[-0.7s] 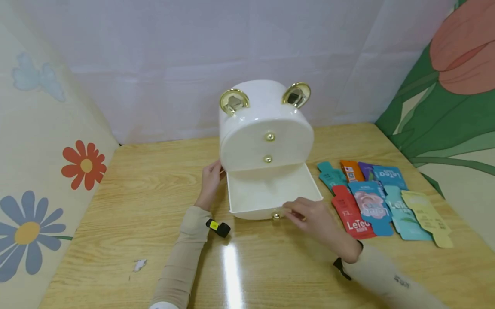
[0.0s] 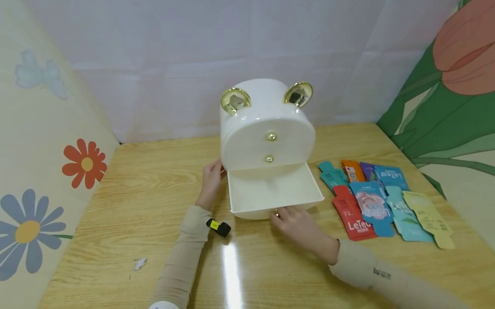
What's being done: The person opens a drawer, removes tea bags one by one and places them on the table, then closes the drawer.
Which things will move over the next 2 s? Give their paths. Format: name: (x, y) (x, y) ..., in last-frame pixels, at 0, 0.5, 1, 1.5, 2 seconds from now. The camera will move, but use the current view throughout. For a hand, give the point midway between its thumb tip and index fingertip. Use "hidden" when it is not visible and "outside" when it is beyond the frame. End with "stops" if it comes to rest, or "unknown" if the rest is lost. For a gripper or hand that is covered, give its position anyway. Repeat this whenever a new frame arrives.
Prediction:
white drawer with gold knob: (275, 194) (274, 191) (273, 187) (271, 182) (269, 177)
right hand: (286, 216) (286, 210) (285, 205) (285, 199) (279, 186)

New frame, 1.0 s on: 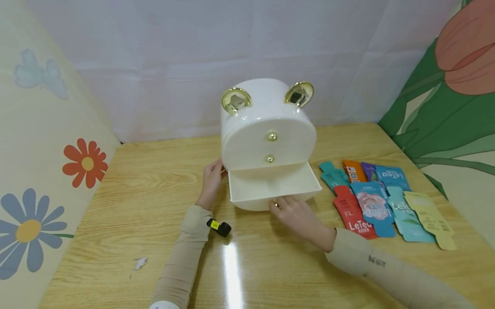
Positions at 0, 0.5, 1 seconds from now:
white drawer with gold knob: (274, 187) (272, 182) (269, 177)
right hand: (286, 205) (286, 199) (280, 186)

